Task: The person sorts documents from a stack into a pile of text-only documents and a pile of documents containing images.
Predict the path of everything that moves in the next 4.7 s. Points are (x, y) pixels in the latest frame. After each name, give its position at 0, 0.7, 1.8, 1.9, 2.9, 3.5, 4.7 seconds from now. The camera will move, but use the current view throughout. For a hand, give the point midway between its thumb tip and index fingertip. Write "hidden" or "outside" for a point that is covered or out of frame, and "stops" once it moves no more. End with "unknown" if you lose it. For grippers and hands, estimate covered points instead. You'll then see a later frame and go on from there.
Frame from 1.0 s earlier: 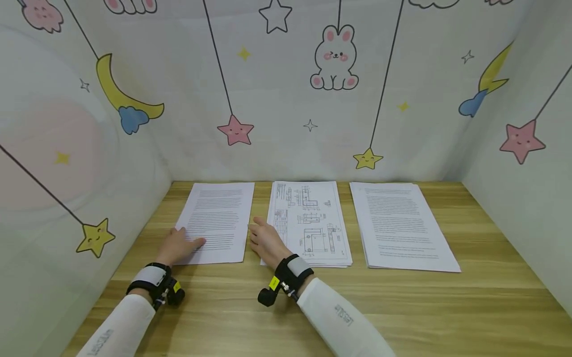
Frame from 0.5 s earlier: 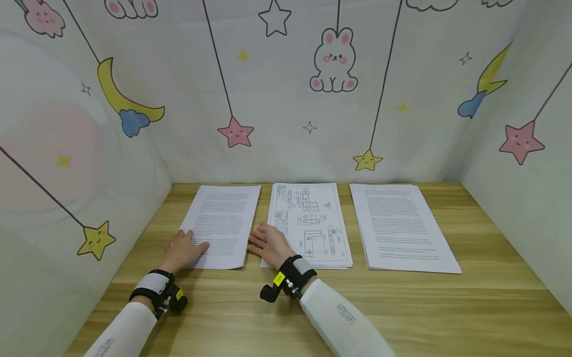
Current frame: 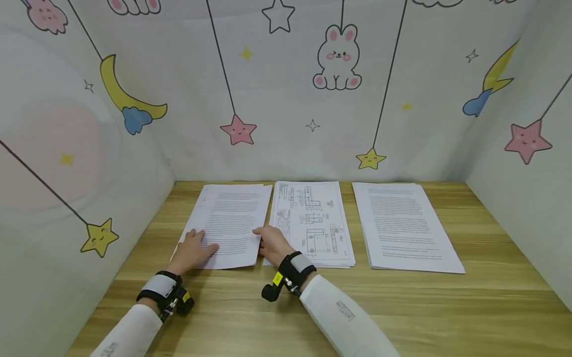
text-only printed sheet: (230, 225) (236, 206) (340, 185) (353, 186) (403, 218) (403, 224) (408, 226)
left hand: (207, 237) (201, 218) (298, 211) (310, 214) (369, 247) (365, 246) (253, 203)
right hand: (250, 226) (259, 216) (365, 198) (378, 200) (433, 223) (434, 233) (337, 203)

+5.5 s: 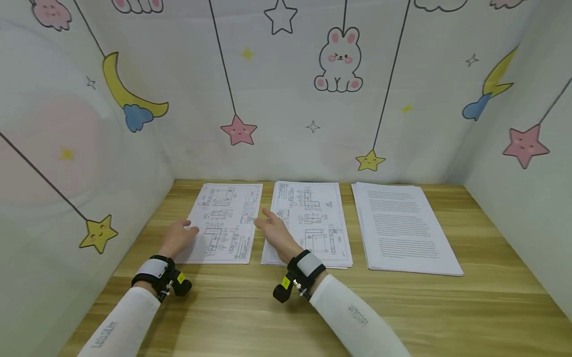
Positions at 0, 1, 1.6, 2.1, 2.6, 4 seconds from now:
technical drawing sheet: (223, 222) (225, 226) (232, 224) (242, 201) (289, 189) (309, 223)
left hand: (190, 225) (198, 232) (205, 235) (207, 214) (249, 203) (265, 225)
right hand: (255, 212) (257, 219) (243, 231) (262, 212) (311, 202) (341, 228)

